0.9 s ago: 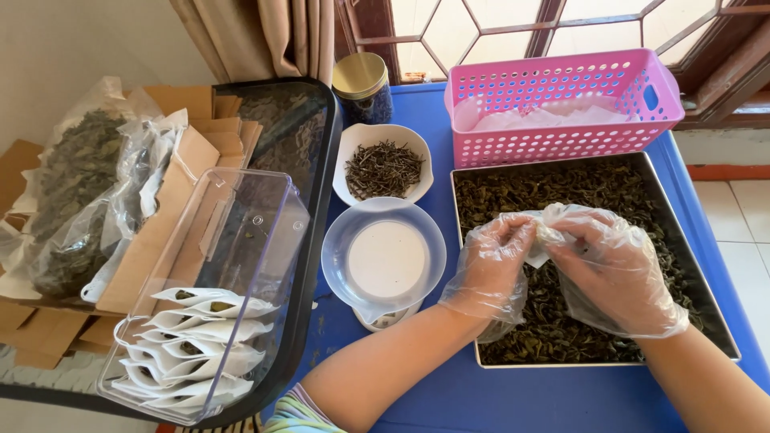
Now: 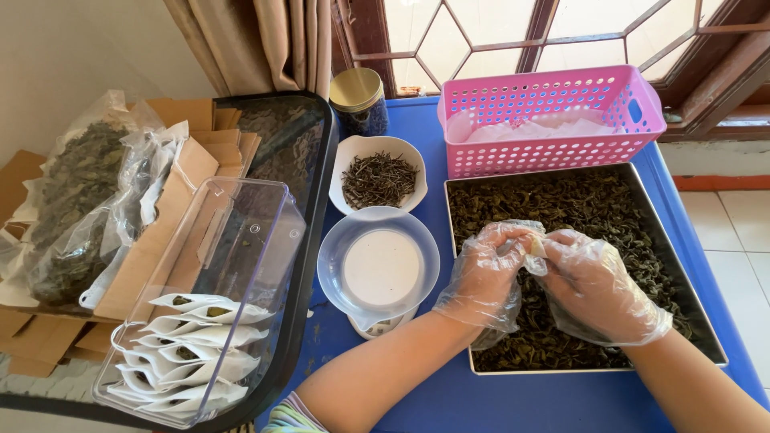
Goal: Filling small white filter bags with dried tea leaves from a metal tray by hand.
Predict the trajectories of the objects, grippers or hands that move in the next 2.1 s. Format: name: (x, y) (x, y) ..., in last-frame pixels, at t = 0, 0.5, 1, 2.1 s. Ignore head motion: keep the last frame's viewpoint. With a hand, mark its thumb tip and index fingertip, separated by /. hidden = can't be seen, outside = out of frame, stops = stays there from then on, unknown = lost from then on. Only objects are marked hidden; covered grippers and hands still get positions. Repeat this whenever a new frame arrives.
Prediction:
right hand: (543, 264)/(526, 249) (550, 255)/(544, 240) (549, 264)/(533, 258) (547, 261)/(548, 252)

